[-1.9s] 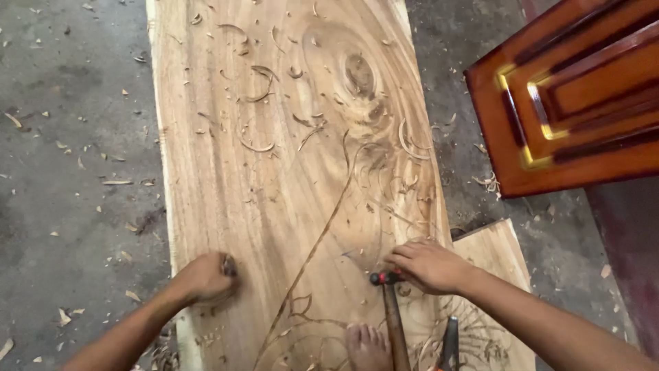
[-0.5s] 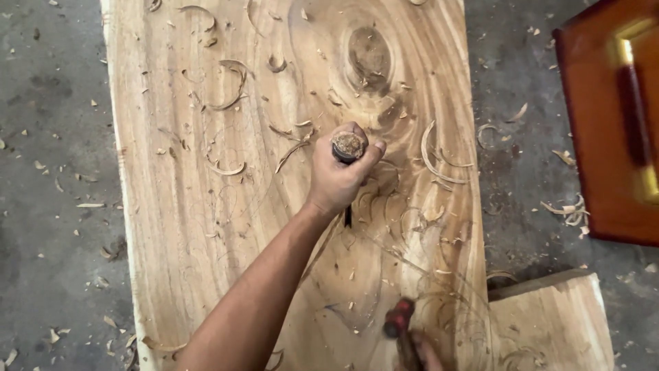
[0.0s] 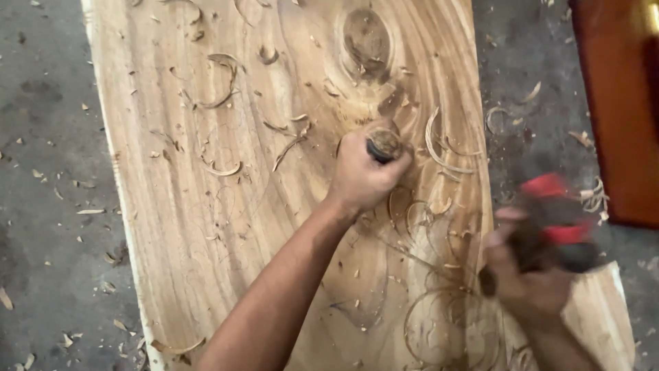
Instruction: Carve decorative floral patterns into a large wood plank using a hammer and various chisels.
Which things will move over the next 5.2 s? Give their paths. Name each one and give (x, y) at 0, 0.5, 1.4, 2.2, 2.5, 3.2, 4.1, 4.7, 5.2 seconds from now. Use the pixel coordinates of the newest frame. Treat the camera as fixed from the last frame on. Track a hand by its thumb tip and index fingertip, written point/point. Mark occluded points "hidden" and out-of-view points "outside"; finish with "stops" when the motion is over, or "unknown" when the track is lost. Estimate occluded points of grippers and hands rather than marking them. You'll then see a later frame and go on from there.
red and black ball-peen hammer with wooden handle: (530, 245) (444, 141) (579, 129) (605, 208) (532, 213) (476, 225) (547, 207) (450, 188) (425, 226)
dark steel carving chisel with worn wooden butt: (377, 157) (371, 159) (404, 146) (426, 178) (432, 187) (431, 201) (406, 179) (380, 184) (301, 208)
left hand: (405, 152)/(392, 160) (398, 156)/(395, 154) (417, 157)/(410, 165) (429, 191)/(417, 195) (429, 205)/(424, 210) (430, 222)/(425, 225) (411, 196)/(398, 197) (403, 189)/(404, 190) (329, 178)/(318, 193)
right hand: (492, 240)/(504, 225) (456, 148)/(446, 152) (497, 139)/(508, 143) (514, 186)/(529, 191) (506, 211)/(516, 196) (468, 240)/(470, 232) (505, 196)/(516, 200) (461, 210)/(459, 197) (424, 245)/(432, 216)

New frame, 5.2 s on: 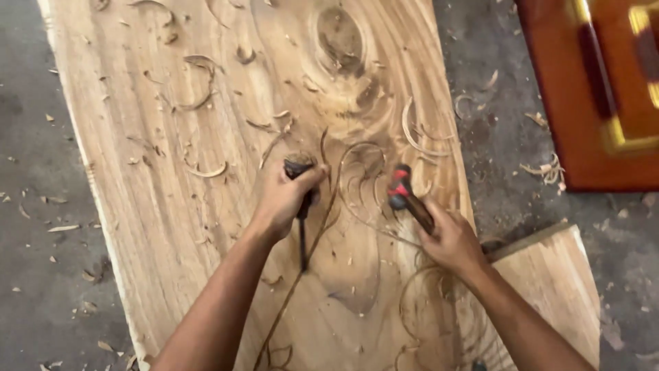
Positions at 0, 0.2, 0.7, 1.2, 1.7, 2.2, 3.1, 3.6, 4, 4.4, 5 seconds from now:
red and black ball-peen hammer with wooden handle: (417, 209) (423, 224) (422, 221) (364, 121) (334, 104) (296, 88) (249, 182) (300, 215) (299, 218) (304, 214) (301, 205)
dark steel carving chisel with worn wooden butt: (301, 201) (308, 173) (323, 158) (327, 179) (310, 175) (299, 178) (269, 205) (272, 237) (277, 229) (282, 221) (289, 209)
left hand: (325, 169)/(316, 185) (323, 132)/(315, 142) (346, 124)/(335, 134) (341, 124)/(339, 128) (317, 129)/(308, 142) (302, 137)/(300, 146) (277, 177)/(260, 189) (273, 203)/(267, 210) (268, 211)/(266, 214) (281, 205)/(274, 208) (305, 181)/(299, 182)
right hand: (418, 227)/(422, 198) (421, 239)/(428, 214) (415, 236)/(419, 226) (373, 109)/(365, 106) (354, 104)/(346, 100) (309, 107)/(305, 106) (239, 207)/(260, 175) (259, 220)/(273, 212) (272, 219)/(281, 217) (294, 204)/(297, 200) (294, 202)/(306, 195)

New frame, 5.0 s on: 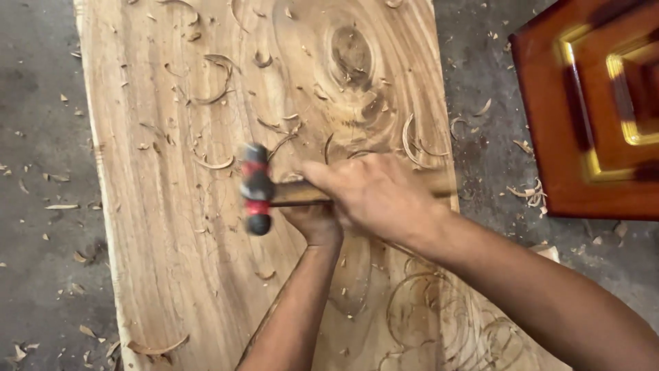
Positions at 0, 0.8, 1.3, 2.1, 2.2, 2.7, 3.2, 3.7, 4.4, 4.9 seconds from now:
red and black ball-peen hammer with wooden handle: (314, 192) (355, 185) (348, 136) (298, 157) (304, 175) (392, 183) (450, 124) (403, 100) (358, 96) (327, 146)
dark steel carving chisel with worn wooden butt: (293, 203) (279, 202) (303, 183) (299, 202) (300, 212) (302, 180) (329, 164) (328, 168) (313, 177) (305, 192)
left hand: (311, 177)/(305, 178) (264, 171)/(259, 183) (309, 147)/(306, 151) (285, 169)/(279, 168) (264, 168)/(264, 166) (319, 139)/(310, 152) (358, 134)/(349, 147) (353, 138)/(346, 149) (328, 146)/(322, 156) (308, 153)/(304, 153)
right hand: (308, 188)/(319, 183) (377, 197)/(357, 162) (359, 151)/(345, 140) (329, 157)/(311, 148) (334, 173)/(313, 153) (390, 198)/(385, 187) (414, 144)/(419, 133) (381, 119)/(378, 108) (348, 124)/(339, 109) (335, 133)/(309, 127)

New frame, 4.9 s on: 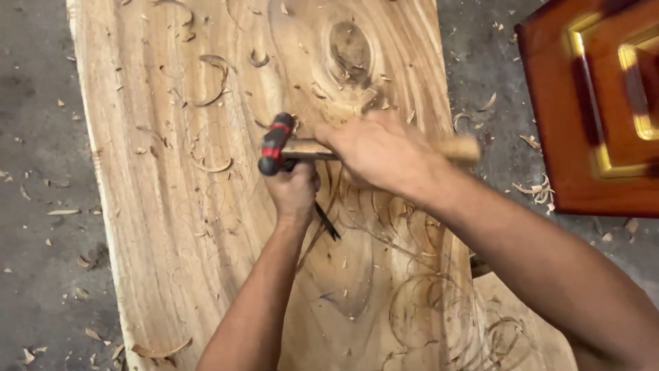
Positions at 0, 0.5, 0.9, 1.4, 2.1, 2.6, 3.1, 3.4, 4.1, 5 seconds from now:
red and black ball-peen hammer with wooden handle: (329, 149) (286, 131) (274, 158) (315, 179) (381, 157) (383, 118) (405, 122) (420, 141) (472, 159) (419, 147)
dark steel carving chisel with worn wooden butt: (308, 196) (298, 198) (293, 205) (321, 245) (326, 175) (340, 174) (357, 181) (365, 184) (398, 177) (355, 189)
left hand: (310, 155)/(306, 155) (296, 156)/(289, 163) (287, 166)/(285, 169) (297, 192)/(298, 198) (341, 135)/(335, 149) (360, 142)/(355, 147) (380, 143)/(378, 146) (395, 154)/(393, 148) (421, 178)/(414, 181) (382, 163)/(383, 166)
right hand: (338, 137)/(310, 130) (313, 143)/(300, 138) (302, 161)/(291, 160) (333, 175)/(317, 171) (401, 176)/(387, 156) (385, 131)/(382, 124) (422, 131)/(415, 129) (444, 156)/(435, 147) (453, 174)/(453, 166) (429, 160)/(420, 149)

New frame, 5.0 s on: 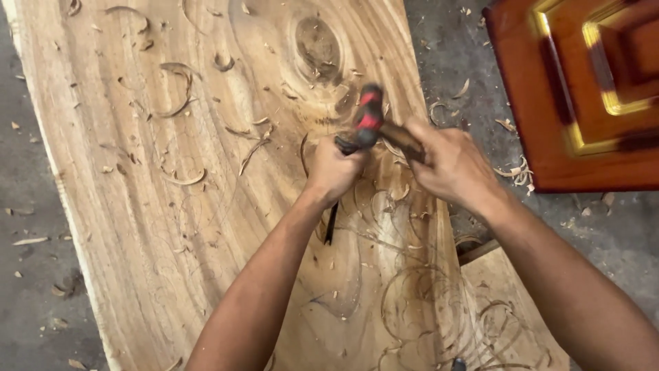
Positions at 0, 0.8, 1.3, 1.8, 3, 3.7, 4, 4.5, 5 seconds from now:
red and black ball-peen hammer with wooden handle: (402, 139) (399, 195) (432, 212) (432, 212) (415, 216) (403, 200) (483, 107) outside outside
dark steel carving chisel with worn wooden butt: (339, 185) (241, 235) (168, 252) (163, 254) (163, 252) (246, 149) (258, 149) (268, 124) (269, 127)
left hand: (365, 157)/(366, 161) (275, 207)/(272, 213) (234, 261)/(214, 243) (232, 265)/(211, 248) (243, 232)/(229, 218) (237, 108)/(232, 121) (259, 111)/(258, 122) (272, 85)/(267, 99) (275, 84)/(268, 97)
right hand: (412, 152)/(402, 141) (398, 203)/(399, 184) (365, 293)/(336, 269) (318, 318)/(300, 302) (377, 206)/(386, 183) (399, 209)/(407, 191) (431, 118)/(438, 101) outside (265, 22)/(271, 18)

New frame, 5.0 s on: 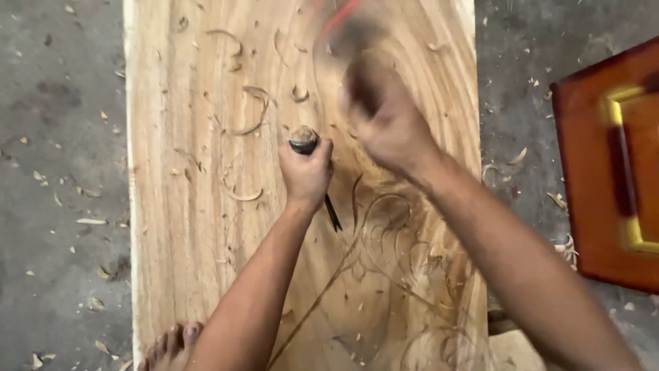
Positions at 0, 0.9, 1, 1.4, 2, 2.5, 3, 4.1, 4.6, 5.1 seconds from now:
red and black ball-peen hammer with wooden handle: (358, 67) (347, 129) (355, 112) (373, 121) (453, 58) (392, 139) (411, 138) (442, 246) (442, 246) (435, 255)
dark steel carving chisel with worn wooden butt: (318, 175) (324, 183) (327, 184) (334, 185) (344, 184) (349, 190) (355, 235) (219, 197) (223, 170) (352, 190)
left hand: (332, 136)/(323, 148) (337, 140)/(332, 145) (341, 144)/(335, 146) (350, 145)/(346, 148) (367, 152)/(362, 161) (374, 154)/(370, 162) (385, 201)/(386, 199) (292, 234)/(293, 159) (292, 194)/(296, 149) (393, 171)/(382, 176)
right hand: (340, 95)/(346, 92) (380, 136)/(374, 143) (377, 109)/(372, 111) (400, 129)/(393, 126) (414, 75)/(426, 72) (414, 138)/(401, 122) (432, 167)/(415, 146) (368, 334)/(356, 321) (316, 332)/(327, 310) (432, 281)/(455, 263)

